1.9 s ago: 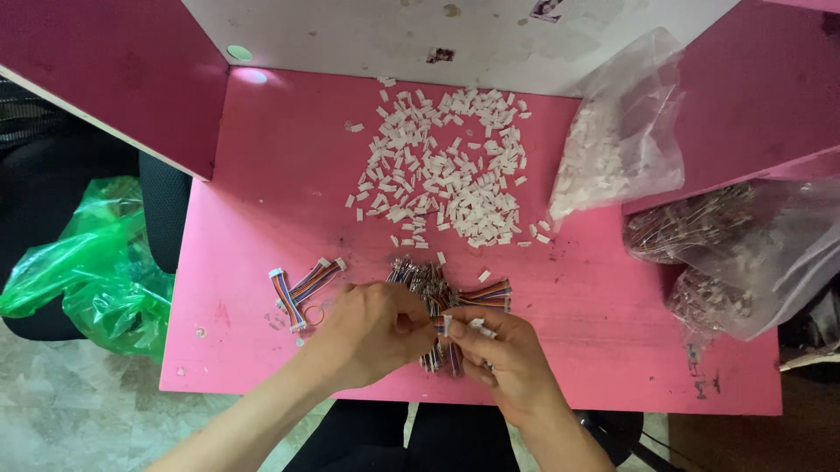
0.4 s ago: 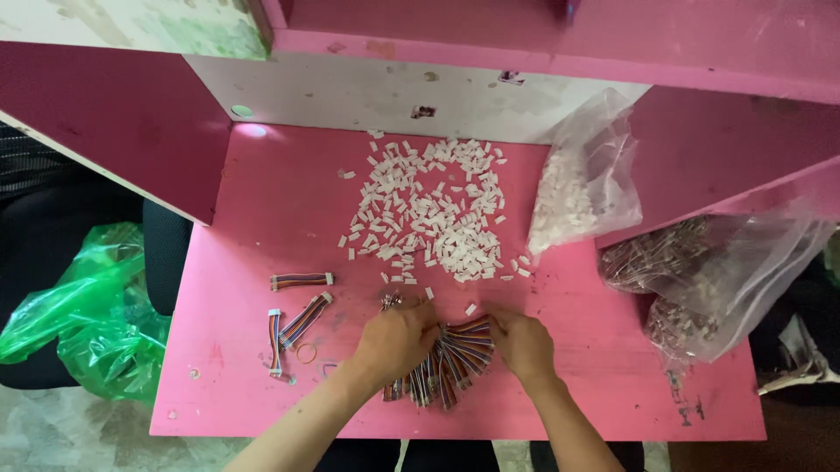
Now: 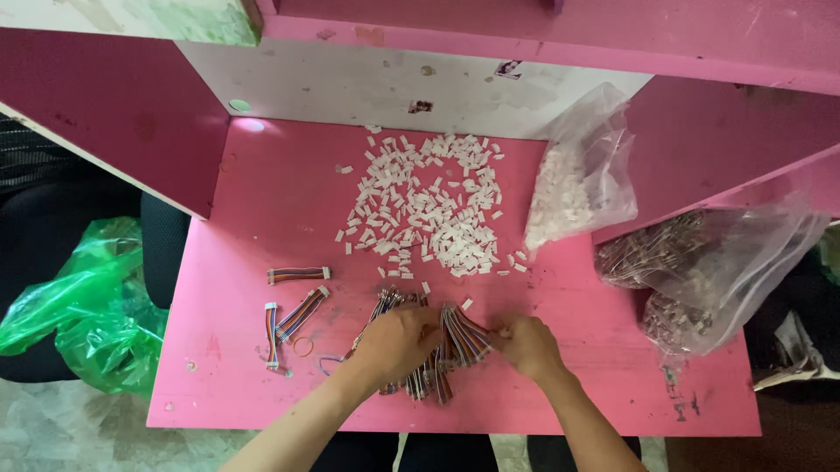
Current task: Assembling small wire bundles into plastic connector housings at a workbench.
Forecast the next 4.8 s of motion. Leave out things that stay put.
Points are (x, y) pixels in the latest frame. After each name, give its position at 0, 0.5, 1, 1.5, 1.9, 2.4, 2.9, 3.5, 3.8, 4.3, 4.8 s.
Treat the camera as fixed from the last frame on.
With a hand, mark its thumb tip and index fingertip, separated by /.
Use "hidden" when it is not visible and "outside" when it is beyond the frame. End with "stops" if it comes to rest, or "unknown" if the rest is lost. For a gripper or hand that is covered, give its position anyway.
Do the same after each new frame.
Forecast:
handful of white connector housings: hidden hidden (491, 349) (440, 325) (432, 323) (451, 324) (424, 303) hidden hidden hidden (487, 330)
pile of multicolored wire bundles: (430, 347) (416, 339) (422, 346) (395, 335) stops
left hand: (438, 334)/(440, 326) (453, 351)/(459, 341) (441, 320)/(434, 327) (428, 291)/(450, 293) (432, 288)/(445, 297) (448, 288)/(461, 294) (425, 272)/(440, 281) (456, 282)/(466, 268) (423, 297)/(423, 292) (478, 428)/(480, 424) (460, 325)/(460, 340)
right hand: (491, 338)/(494, 334) (478, 339)/(484, 337) (480, 310)/(464, 324) (468, 304)/(463, 270) (682, 347)/(649, 302) unknown

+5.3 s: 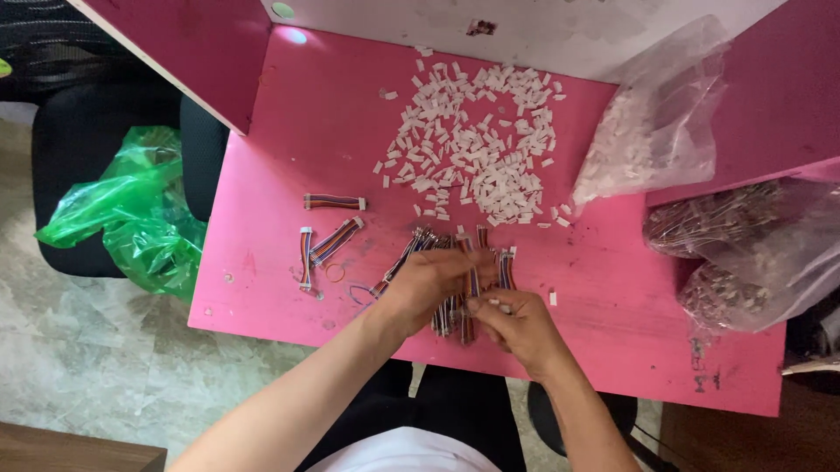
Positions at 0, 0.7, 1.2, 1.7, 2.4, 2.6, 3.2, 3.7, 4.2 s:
multicolored wire bundle with white connector: (472, 273) (450, 301) (455, 295) (456, 309) (440, 305) (441, 308) (437, 304) stops
handful of white connector housings: (504, 307) (512, 302) (500, 303) (508, 313) (523, 326) (524, 326) (517, 301) (517, 303) (521, 316)
left hand: (471, 257)/(487, 261) (470, 277)/(478, 286) (462, 294)/(474, 300) (467, 308)/(473, 320) (456, 307)/(458, 317) stops
right hand: (477, 304)/(474, 314) (511, 258)/(480, 264) (502, 274)/(472, 271) (491, 280)/(481, 292) (499, 295)/(482, 289) stops

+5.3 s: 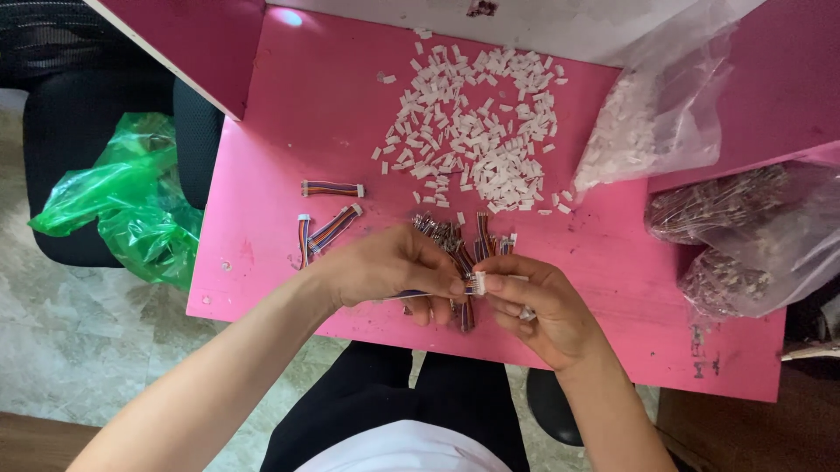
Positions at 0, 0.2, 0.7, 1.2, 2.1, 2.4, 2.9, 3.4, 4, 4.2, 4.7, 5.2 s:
multicolored wire bundle with white connector: (436, 291) (432, 293) (439, 290) (426, 298) (442, 294) (442, 295) (447, 294) (444, 276) (357, 225) (353, 223) (343, 219) (343, 219)
multicolored wire bundle with white connector: hidden hidden hidden hidden hidden hidden hidden hidden (471, 307) (470, 302) (482, 279) (461, 278)
handful of white connector housings: (526, 312) (526, 312) (527, 312) (523, 307) (518, 290) (516, 290) (515, 292) (509, 289) (509, 312) (509, 319) (509, 335) (500, 319)
left hand: (455, 290)/(459, 301) (455, 292)/(459, 303) (460, 289)/(457, 301) (451, 297)/(457, 307) (459, 301)/(453, 311) (455, 300)/(450, 311) (459, 300)/(452, 309) (454, 287)/(442, 296) (383, 238)/(385, 234) (381, 228)/(373, 199) (471, 275)/(478, 281) (467, 256)/(483, 261)
right hand: (497, 284)/(483, 274) (498, 284)/(484, 275) (496, 283)/(481, 274) (497, 296)/(481, 284) (487, 293)/(476, 281) (483, 293)/(473, 282) (480, 296)/(472, 286) (474, 284)/(470, 275) (503, 283)/(501, 297) (474, 317)/(482, 308) (491, 297)/(479, 307) (462, 314)/(459, 326)

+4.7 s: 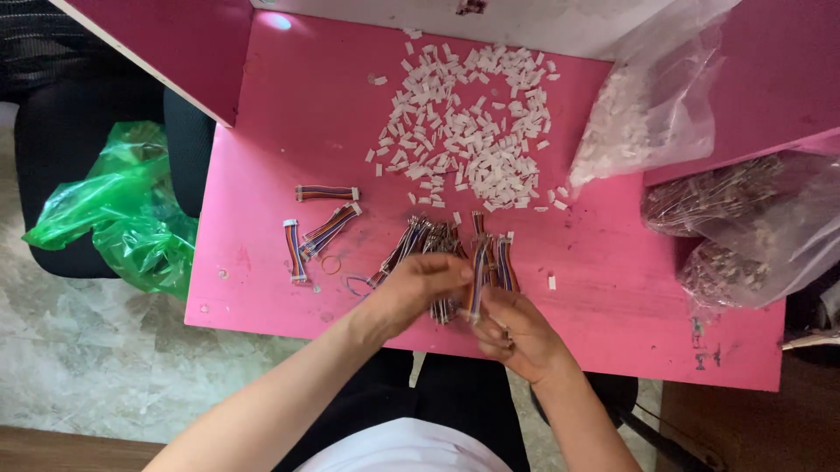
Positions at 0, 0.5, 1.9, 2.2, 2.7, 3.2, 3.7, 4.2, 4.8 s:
multicolored wire bundle with white connector: (478, 279) (456, 279) (455, 292) (456, 300) (431, 310) (423, 310) (445, 301) (443, 295) (451, 295)
handful of white connector housings: (505, 336) (496, 319) (516, 324) (521, 324) (526, 325) (525, 326) (521, 295) stops
left hand: (466, 275)/(474, 282) (460, 257)/(477, 261) (469, 290)/(479, 302) (470, 301)/(478, 314) (457, 309)/(457, 325) (456, 306)/(455, 322) (462, 304)/(457, 315) (454, 286)/(457, 302) (452, 287)/(454, 290)
right hand: (487, 297)/(475, 308) (458, 315)/(455, 327) (491, 294)/(473, 279) (495, 292)/(479, 280) (498, 301)/(482, 291) (497, 300)/(482, 289) (486, 302)/(479, 290) (484, 294)/(480, 280) (490, 294)/(484, 282)

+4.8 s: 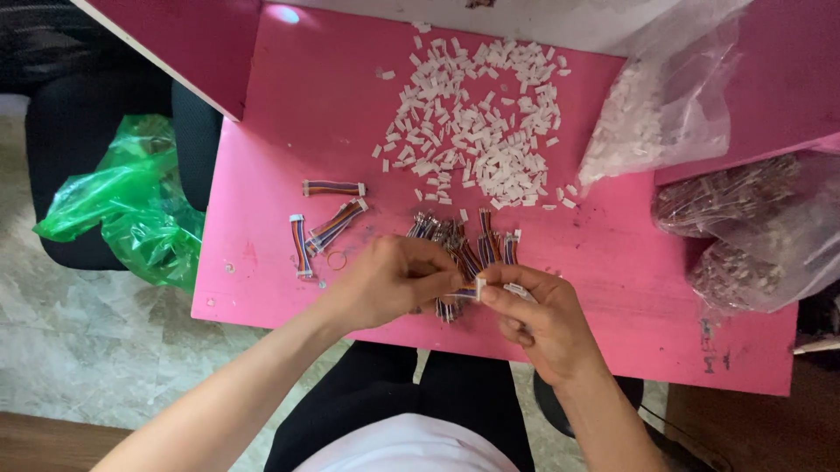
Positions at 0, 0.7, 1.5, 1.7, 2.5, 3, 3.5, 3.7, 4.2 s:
multicolored wire bundle with white connector: (451, 291) (444, 285) (447, 285) (447, 281) (442, 280) (429, 278) (303, 215) stops
multicolored wire bundle with white connector: hidden hidden hidden hidden (484, 232) (484, 232) (483, 236) (483, 236) (473, 253)
handful of white connector housings: (518, 294) (505, 295) (506, 297) (504, 296) (501, 290) hidden hidden hidden (511, 323)
left hand: (453, 282)/(455, 286) (449, 287)/(448, 288) (451, 289)/(448, 289) (452, 293)/(448, 293) (447, 287)/(446, 282) (425, 276)/(428, 273) (385, 238)/(383, 214) (422, 255)/(424, 240) (481, 270)/(488, 274)
right hand: (491, 290)/(484, 277) (472, 297)/(468, 283) (478, 295)/(473, 285) (472, 296)/(468, 285) (468, 290)/(465, 279) (485, 283)/(478, 274) (490, 277)/(508, 269) (489, 263)/(504, 256) (500, 288)/(505, 312)

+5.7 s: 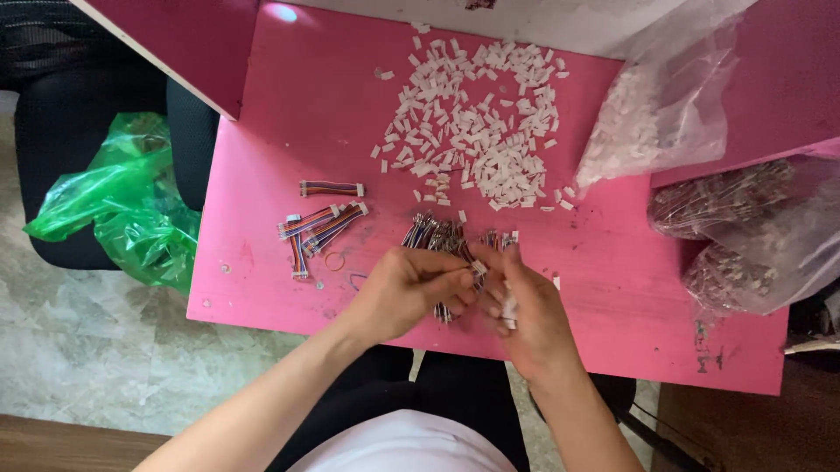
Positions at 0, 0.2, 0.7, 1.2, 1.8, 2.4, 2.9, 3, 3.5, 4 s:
multicolored wire bundle with white connector: (453, 281) (445, 285) (451, 311) (444, 314) (434, 317) (438, 314) (447, 312) (445, 310) (448, 307) (432, 323)
handful of white connector housings: (509, 311) (501, 305) (502, 325) (519, 331) (520, 331) (518, 331) (516, 327) (516, 326) (515, 328) (521, 337)
left hand: (463, 278)/(472, 287) (459, 280)/(472, 293) (465, 306)/(476, 315) (462, 317)/(469, 326) (459, 312)/(460, 326) (461, 312)/(460, 321) (467, 310)/(469, 319) (467, 308)/(471, 315) (469, 305)/(472, 311) (465, 312)/(470, 322)
right hand: (507, 255)/(477, 257) (510, 272)/(470, 256) (491, 297)/(468, 274) (497, 307)/(475, 298) (500, 302)/(477, 296) (498, 301)/(481, 300) (501, 296)/(487, 292) (500, 295)/(487, 293) (491, 292)/(483, 292) (500, 292)/(476, 285)

